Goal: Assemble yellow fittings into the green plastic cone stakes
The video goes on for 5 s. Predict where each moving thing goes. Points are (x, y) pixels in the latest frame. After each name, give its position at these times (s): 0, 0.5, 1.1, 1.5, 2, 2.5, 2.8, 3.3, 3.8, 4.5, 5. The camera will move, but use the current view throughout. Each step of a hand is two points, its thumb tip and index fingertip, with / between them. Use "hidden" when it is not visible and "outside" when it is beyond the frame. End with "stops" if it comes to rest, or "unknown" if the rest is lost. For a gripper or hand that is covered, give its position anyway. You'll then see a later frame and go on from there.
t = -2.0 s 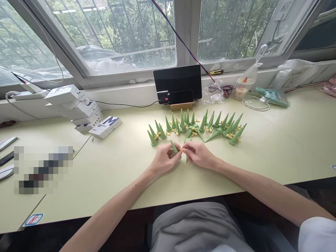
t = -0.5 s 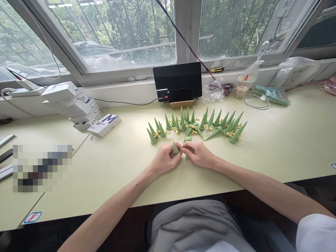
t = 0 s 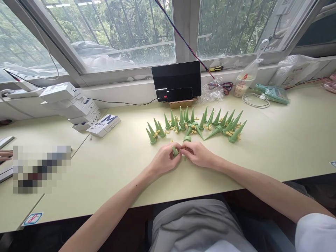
green plastic cone stake: (175, 151) (175, 151) (174, 148) (171, 143) (172, 143) (171, 145) (172, 144) (173, 141) (178, 144) (196, 130) (194, 136)
green plastic cone stake: (187, 140) (187, 140) (187, 140) (187, 140) (187, 140) (187, 140) (187, 140) (187, 140) (187, 140) (187, 140) (184, 146)
yellow plastic fitting: hidden hidden (181, 148) (182, 142) (180, 145) (179, 148) (180, 147) (178, 143) (186, 148) (200, 135) (198, 138)
left hand: (179, 154)/(182, 153) (180, 155)/(182, 155) (183, 150)/(181, 150) (179, 146)/(179, 143) (178, 146)/(179, 144) (177, 147)/(177, 148) (178, 146)/(177, 146) (177, 141)/(176, 140) (183, 150)/(181, 147) (186, 157)/(188, 157) (182, 159)/(185, 162)
right hand: (182, 152)/(181, 155) (182, 150)/(187, 156) (182, 145)/(186, 153) (182, 146)/(182, 143) (182, 149)/(183, 145) (181, 151)/(182, 150) (180, 150)/(182, 149) (180, 148)/(182, 147) (180, 152)/(177, 148) (194, 134)/(195, 131) (193, 138)/(195, 139)

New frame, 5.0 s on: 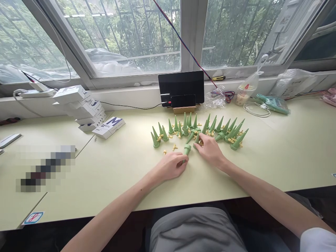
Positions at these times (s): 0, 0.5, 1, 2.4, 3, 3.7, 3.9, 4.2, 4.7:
green plastic cone stake: (187, 150) (186, 149) (186, 148) (180, 146) (163, 145) (161, 146) (165, 146) (176, 144) (180, 147)
yellow plastic fitting: (175, 147) (175, 147) hidden hidden hidden hidden hidden (183, 147) (182, 149)
left hand: (184, 163)/(188, 166) (180, 163)/(187, 165) (180, 155)/(183, 156) (183, 148)/(183, 149) (165, 136)/(167, 143) (164, 135)/(167, 145) (167, 136)/(168, 146) (173, 139)/(173, 148) (177, 142)/(177, 149)
right hand: (196, 143)/(198, 144) (198, 140)/(197, 137) (189, 153)/(181, 147) (183, 153)/(181, 151) (181, 158)/(178, 153) (177, 150)/(178, 150) (182, 149)/(183, 152) (184, 145)/(184, 150) (183, 145)/(183, 153)

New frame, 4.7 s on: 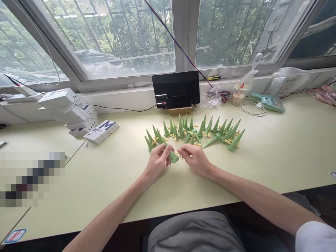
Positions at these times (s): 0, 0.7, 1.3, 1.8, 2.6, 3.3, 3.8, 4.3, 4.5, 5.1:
green plastic cone stake: (172, 155) (172, 156) (173, 153) (169, 148) (171, 149) stops
left hand: (172, 146)/(173, 153) (175, 148)/(175, 156) (179, 154)/(178, 152) (175, 149)/(174, 147) (177, 152)/(178, 149) (177, 152)/(178, 149) (176, 153)/(178, 150) (176, 154)/(178, 150) (176, 154)/(178, 151) (178, 153)/(180, 152)
right hand: (179, 149)/(180, 157) (178, 150)/(181, 159) (180, 149)/(181, 156) (179, 151)/(175, 151) (179, 150)/(181, 159) (178, 153)/(180, 159) (178, 154)/(179, 159) (179, 153)/(182, 160) (178, 153)/(180, 160) (177, 156)/(179, 161)

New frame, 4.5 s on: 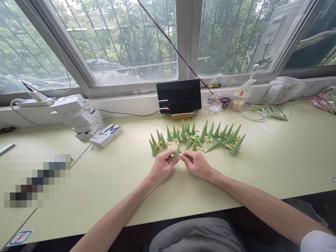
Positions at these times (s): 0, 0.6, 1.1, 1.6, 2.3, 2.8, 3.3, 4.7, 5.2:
left hand: (179, 157)/(182, 155) (182, 156)/(184, 155) (181, 156)/(183, 154) (179, 155)/(180, 153) (180, 156)/(177, 164) (181, 158)/(181, 159) (180, 157)/(182, 158) (180, 158)/(182, 161) (179, 157)/(177, 164)

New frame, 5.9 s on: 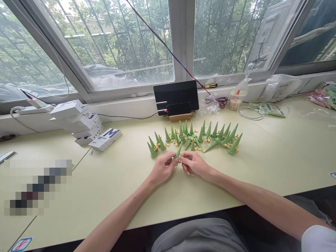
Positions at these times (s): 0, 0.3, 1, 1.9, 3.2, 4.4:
left hand: (179, 159)/(180, 161) (179, 159)/(181, 161) (179, 158)/(178, 165) (178, 157)/(178, 163) (179, 157)/(175, 165) (179, 158)/(175, 167)

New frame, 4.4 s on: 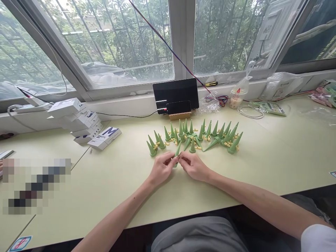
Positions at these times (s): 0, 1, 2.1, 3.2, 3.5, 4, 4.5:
green plastic cone stake: (177, 153) (175, 154) (175, 166) stops
yellow plastic fitting: hidden (176, 155) (179, 166) stops
small yellow valve piece: hidden hidden hidden hidden (175, 154) (177, 155) (182, 155)
left hand: (178, 157)/(174, 166) (177, 152)/(179, 160) (170, 150)/(169, 153) (166, 153)/(169, 156) (175, 155)/(176, 156) (176, 160)/(179, 157) (174, 155)/(177, 158)
right hand: (178, 159)/(184, 165) (177, 161)/(178, 159) (185, 150)/(183, 151) (183, 154)/(180, 155) (178, 162)/(175, 158) (179, 163)/(178, 163) (181, 158)/(183, 159)

